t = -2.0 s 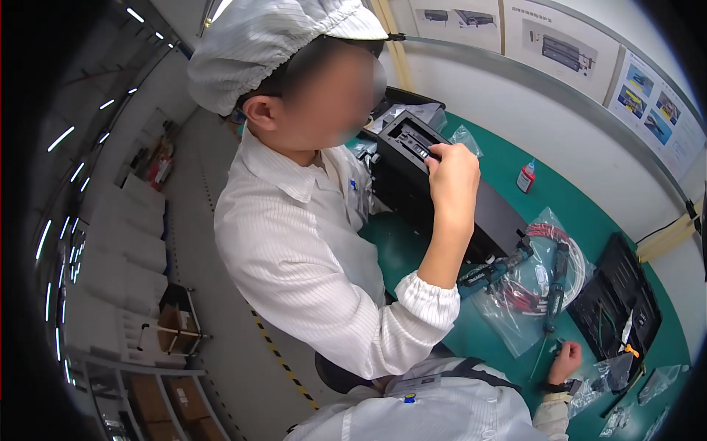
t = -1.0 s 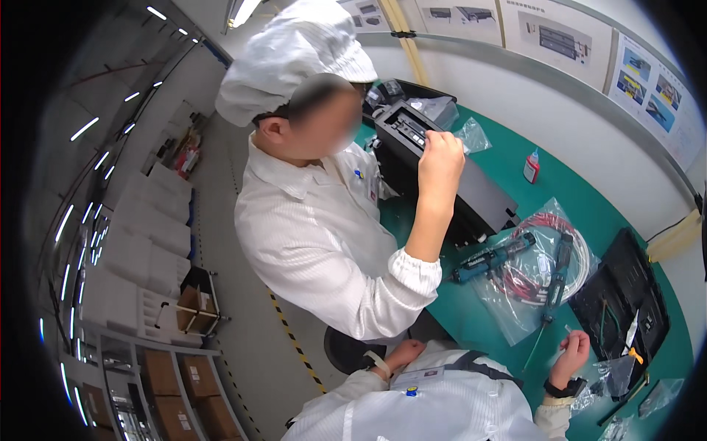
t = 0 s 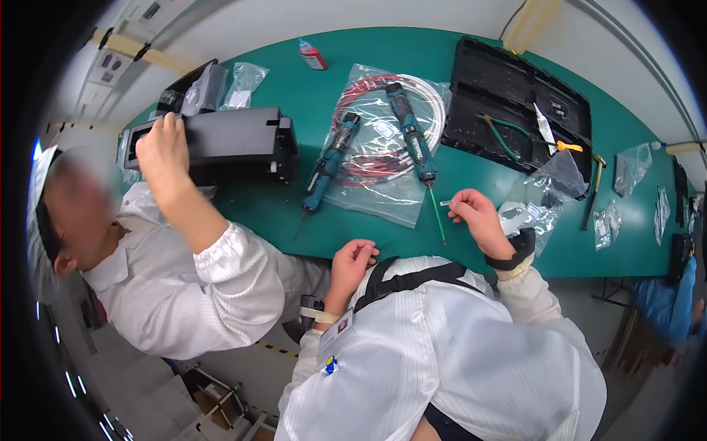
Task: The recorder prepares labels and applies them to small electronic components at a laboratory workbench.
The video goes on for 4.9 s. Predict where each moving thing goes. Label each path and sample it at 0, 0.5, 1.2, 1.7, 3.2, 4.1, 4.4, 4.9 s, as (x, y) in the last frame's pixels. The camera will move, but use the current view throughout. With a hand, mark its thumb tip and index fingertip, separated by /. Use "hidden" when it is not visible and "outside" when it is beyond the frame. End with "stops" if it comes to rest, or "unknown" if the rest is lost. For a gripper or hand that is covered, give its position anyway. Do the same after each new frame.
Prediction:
red glue bottle with blue nozzle: (313, 56) (313, 56) (313, 56) (313, 56) (323, 56) (234, 279) (225, 394) (188, 359)
left hand: (368, 247)/(372, 245) (360, 240)/(365, 241) (364, 241)/(370, 240) (322, 254)/(326, 250) (349, 333)/(353, 334) (349, 368)/(353, 367) (318, 391)/(323, 389) (284, 391)/(289, 391)
right hand: (455, 203)/(452, 203) (437, 210)/(442, 212) (464, 186)/(463, 185) (408, 170)/(406, 176) (317, 65)/(331, 48) unknown

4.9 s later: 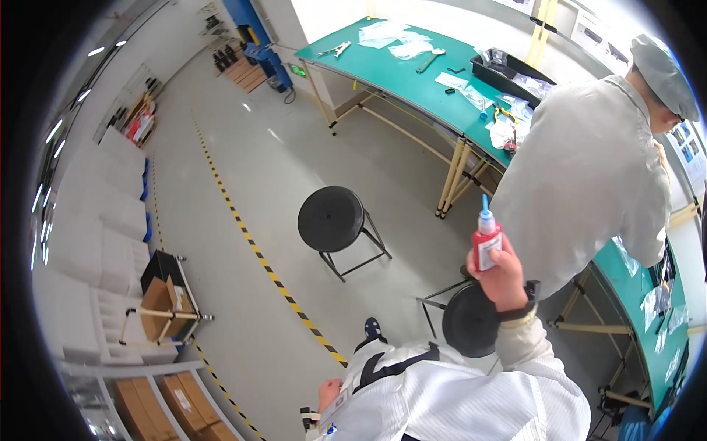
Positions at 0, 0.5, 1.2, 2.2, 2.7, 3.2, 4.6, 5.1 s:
red glue bottle with blue nozzle: (487, 244) (484, 176) (495, 124) (473, 108) (467, 100) stops
clear zip bag with blue-edged label: hidden (509, 102) (509, 102) (509, 111) (495, 103) (486, 97) stops
left hand: (337, 378)/(340, 380) (332, 261)/(334, 267) (437, 110)/(436, 115) (499, 108)/(502, 105) (485, 97)/(488, 94) (476, 89)/(481, 87) (485, 78)/(485, 82) (486, 79)/(485, 82)
right hand: (497, 255)/(483, 231) (490, 195)/(481, 180) (489, 144)/(494, 135) (465, 120)/(475, 118) (492, 118)/(497, 115) (500, 103)/(506, 106) (495, 106)/(494, 106) (493, 106)/(492, 104)

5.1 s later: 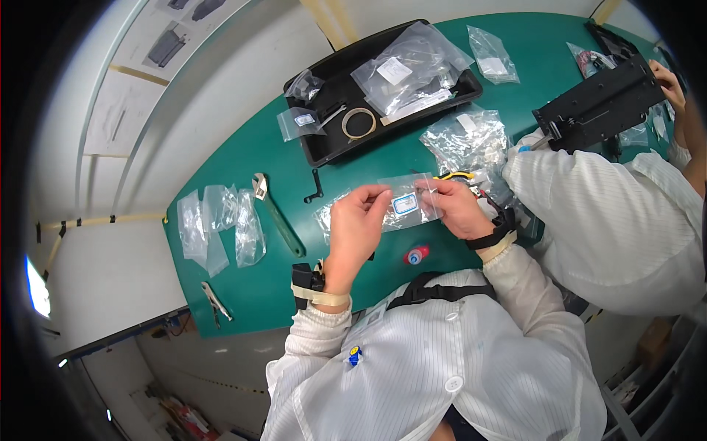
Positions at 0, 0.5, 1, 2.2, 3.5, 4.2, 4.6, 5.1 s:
red glue bottle with blue nozzle: (415, 256) (415, 256) (415, 256) (524, 334) (662, 375) (704, 199) (692, 138) (687, 128)
clear zip bag with blue-edged label: (407, 202) (397, 198) (381, 190) (381, 190) hidden hidden hidden hidden
left hand: (389, 195)/(387, 192) (378, 190)/(378, 188) (365, 196)/(391, 200) (478, 288)/(484, 290) (648, 302)/(646, 304) (663, 237)/(662, 232) (663, 201)/(661, 196) (667, 156)/(664, 151)
right hand: (426, 196)/(415, 185) (432, 189)/(425, 183) (394, 219)/(380, 209) (505, 335)/(518, 319) (663, 378)/(661, 373) unknown

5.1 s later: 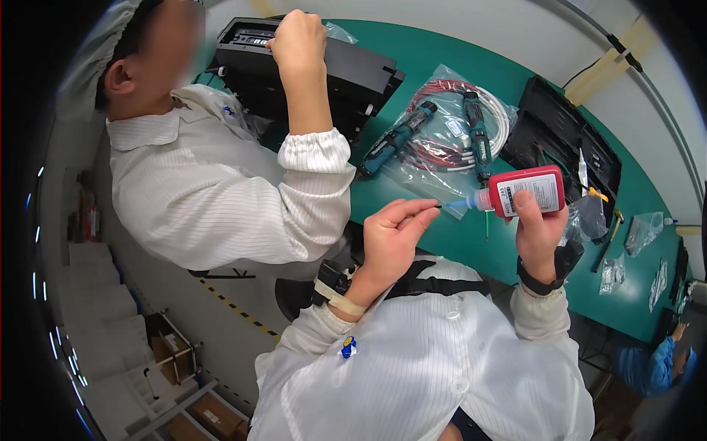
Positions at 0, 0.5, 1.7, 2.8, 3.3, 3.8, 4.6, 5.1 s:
red glue bottle with blue nozzle: (521, 193) (533, 167) (543, 171) (547, 176) (549, 175) (538, 180) (529, 186) (523, 188)
small black screw: (439, 206) (463, 187) hidden (476, 188) (473, 187) (464, 185) (451, 188) (438, 176)
left hand: (434, 213)/(433, 202) (455, 195)/(456, 183) unknown
right hand: (521, 192)/(517, 181) (530, 166)/(528, 159) (543, 169)/(541, 159) (545, 172)/(541, 164) (547, 172)/(544, 162) (548, 182)/(538, 172) (528, 193)/(531, 180) (516, 196)/(525, 183)

